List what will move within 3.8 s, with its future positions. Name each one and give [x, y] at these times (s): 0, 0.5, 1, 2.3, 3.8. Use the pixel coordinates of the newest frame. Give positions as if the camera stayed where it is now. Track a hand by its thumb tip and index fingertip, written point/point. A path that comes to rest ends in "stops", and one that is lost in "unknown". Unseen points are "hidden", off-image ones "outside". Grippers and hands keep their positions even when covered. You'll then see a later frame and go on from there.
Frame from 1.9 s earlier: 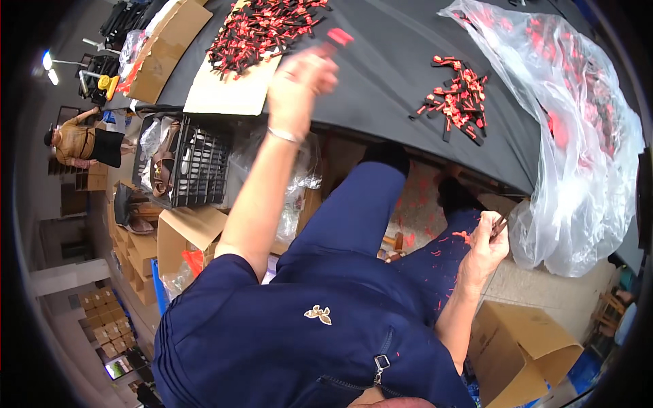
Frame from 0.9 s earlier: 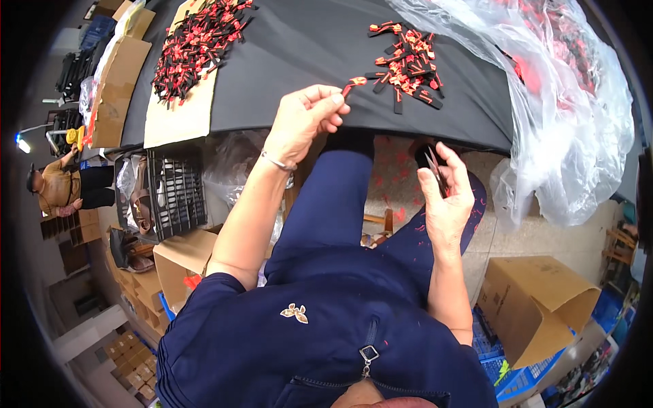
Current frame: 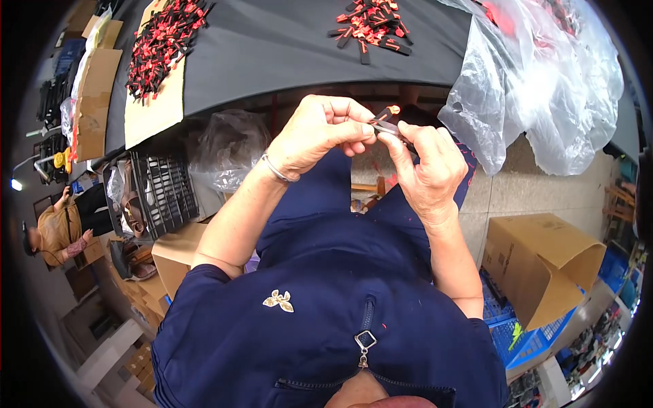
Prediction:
small metal thread snips: [396, 134] [400, 132] [395, 133] [398, 152] [408, 127]
black and red zipper pull: [385, 114] [386, 120] [386, 124] [387, 130] hidden
left hand: [371, 126]/[373, 124] [371, 130]/[372, 129] [367, 130]/[371, 132] [369, 146]/[373, 145] [344, 45]/[338, 34]
right hand: [388, 135]/[405, 129] [392, 139]/[408, 130] [391, 138]/[406, 130] [392, 156]/[406, 150] [402, 132]/[408, 126]

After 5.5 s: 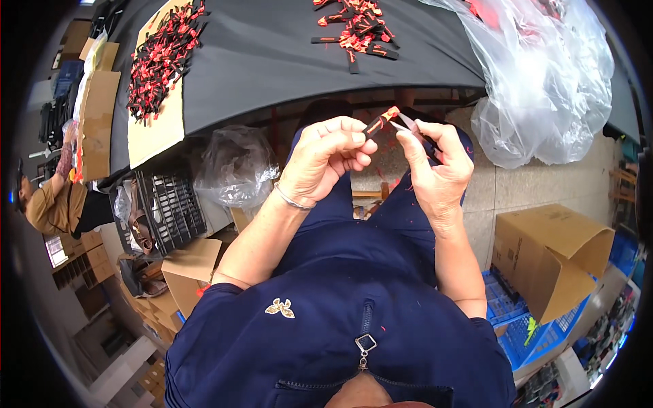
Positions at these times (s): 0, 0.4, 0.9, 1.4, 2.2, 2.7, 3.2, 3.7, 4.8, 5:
small metal thread snips: [413, 132] [400, 143] [415, 134] [399, 161] [397, 149] [405, 140] [402, 123] [406, 114] [430, 137] [410, 133]
black and red zipper pull: [381, 121] [383, 125] [391, 132] [388, 135] [392, 138] [347, 114] hidden hidden hidden hidden
black and red zipper pull: [330, 41] [330, 41] [330, 41] [330, 41] [330, 41] [330, 41] [330, 41] [330, 40] [390, 135] [389, 143]
left hand: [357, 135]/[362, 130] [359, 134]/[366, 135] [382, 152]/[381, 138] [365, 140]/[372, 144] [371, 141]/[378, 145] [321, 116]/[327, 116] [302, 45]/[302, 36] [319, 47]/[319, 50] [374, 133]/[373, 141] [379, 155]/[379, 146]
right hand: [401, 136]/[417, 130] [388, 147]/[403, 140] [395, 135]/[395, 140] [381, 153]/[385, 152] [394, 153]/[408, 147] [394, 143]/[404, 140] [393, 128]/[401, 122] [398, 120]/[406, 113] [410, 142]/[424, 125] [394, 138]/[401, 123]

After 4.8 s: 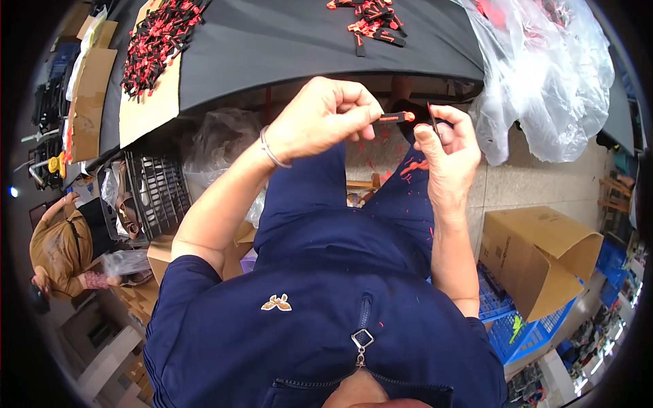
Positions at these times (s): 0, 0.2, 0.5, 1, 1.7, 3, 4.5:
small metal thread snips: [434, 122] [413, 118] [403, 124] [393, 146] [407, 130] [410, 119] [413, 134]
black and red zipper pull: [395, 117] [392, 126] [381, 137] [383, 128] [329, 86] hidden hidden
black and red zipper pull: [359, 43] [359, 43] [359, 43] [359, 43] [359, 43] [339, 41] [399, 111]
left hand: [380, 113]/[377, 122] [382, 137]/[382, 129] [372, 142]/[373, 142] [367, 142]/[370, 143] [310, 100]/[315, 98] [327, 59]/[325, 59] [379, 121]/[381, 125]
right hand: [414, 125]/[428, 111] [397, 121]/[404, 108] [388, 126]/[396, 108] [389, 150]/[403, 143] [399, 133]/[404, 128] [405, 125]/[411, 119] [405, 137]/[419, 131]

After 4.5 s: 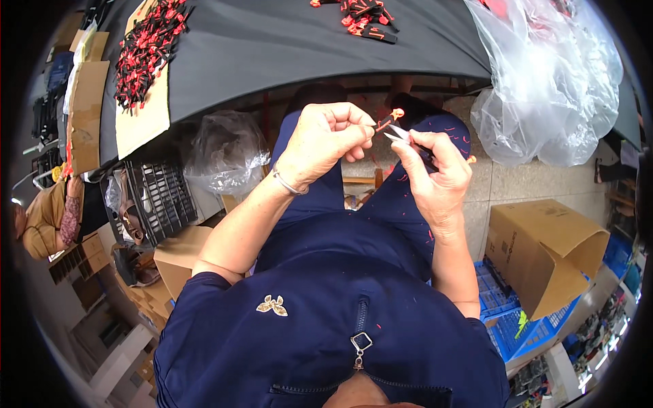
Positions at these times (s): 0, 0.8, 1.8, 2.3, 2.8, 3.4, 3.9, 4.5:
small metal thread snips: [407, 141] [420, 138] [406, 150] [434, 152] [405, 147] [403, 148] [408, 145] [400, 158]
black and red zipper pull: [389, 119] [388, 130] [397, 134] [375, 128] [386, 132] [389, 137] [387, 130] [382, 146]
left hand: [370, 128]/[372, 132] [370, 133]/[372, 137] [382, 153]/[382, 154] [361, 141]/[363, 144] [367, 146]/[376, 140] [370, 149]/[380, 145] [370, 146]/[377, 145] [367, 157]/[376, 156]
right hand: [398, 145]/[414, 137] [399, 141]/[409, 133] [389, 150]/[392, 146] [410, 153]/[419, 143] [398, 153]/[412, 142] [399, 154]/[412, 148] [402, 155]/[414, 146] [398, 164]/[410, 159]

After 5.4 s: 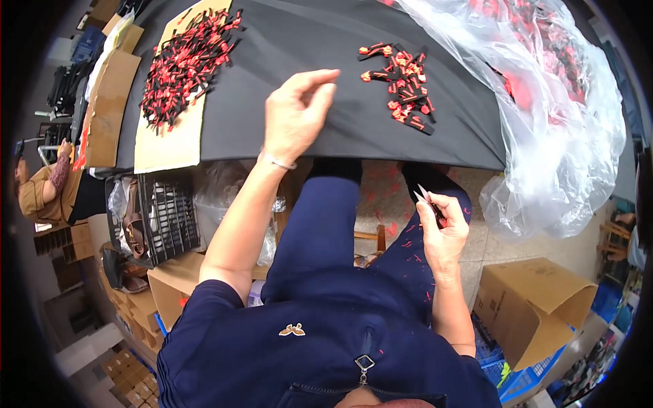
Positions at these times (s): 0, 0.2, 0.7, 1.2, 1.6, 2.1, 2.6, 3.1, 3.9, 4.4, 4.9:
small metal thread snips: [428, 201] [428, 198] [435, 189] [433, 213] [432, 222] [430, 224] [435, 223] [467, 235] [422, 224] [426, 205] [416, 201]
black and red zipper pull: [377, 75] [381, 73] [375, 112] [416, 201] [418, 211] [419, 212] [424, 220] [410, 212] [404, 213] [206, 72] hidden
left hand: [329, 85]/[332, 72] [370, 75]/[372, 64] [370, 119]/[369, 113] [407, 213]/[408, 200] [407, 223]/[411, 209] [407, 221]/[412, 208] [413, 229]/[414, 214] [398, 220]/[402, 213] [394, 214]/[402, 212] [207, 69]/[206, 59] [352, 60]/[357, 46]
right hand: [419, 206]/[428, 197] [420, 203]/[428, 194] [426, 196]/[436, 187] [424, 218]/[444, 210] [424, 227]/[443, 221] [423, 228]/[441, 222] [423, 226]/[422, 225] [444, 233]/[437, 239] [416, 227]/[429, 224] [418, 210]/[425, 204] [407, 203]/[415, 197]

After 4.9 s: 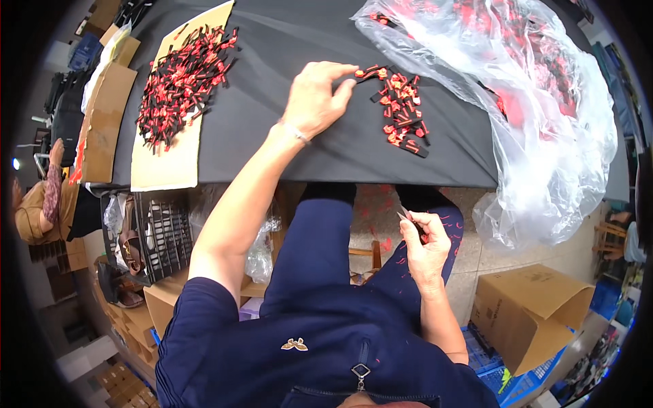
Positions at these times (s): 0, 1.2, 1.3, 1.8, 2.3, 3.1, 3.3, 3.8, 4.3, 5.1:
small metal thread snips: [411, 220] [429, 207] [428, 224] [413, 242] [425, 221] [418, 243] [416, 244] [415, 237] [424, 223] [437, 213]
black and red zipper pull: [369, 75] [400, 220] [405, 219] [412, 225] [408, 238] [411, 229] [411, 231] [401, 224] hidden hidden
black and red zipper pull: hidden hidden hidden hidden hidden hidden hidden hidden [374, 100] [369, 149]
left hand: [348, 82]/[353, 68] [390, 229]/[394, 224] [387, 231]/[392, 228] [393, 237]/[397, 236] [393, 248]/[400, 234] [394, 239]/[396, 236] [397, 240]/[398, 236] [386, 229]/[387, 225] [272, 95]/[281, 87] [374, 141]/[373, 140]
right hand: [402, 223]/[410, 217] [415, 214]/[410, 211] [417, 225]/[421, 218] [410, 245]/[422, 243] [412, 229]/[417, 215] [411, 249]/[423, 243] [411, 247]/[423, 244] [411, 239]/[419, 236] [419, 226]/[424, 221] [425, 219]/[437, 209]

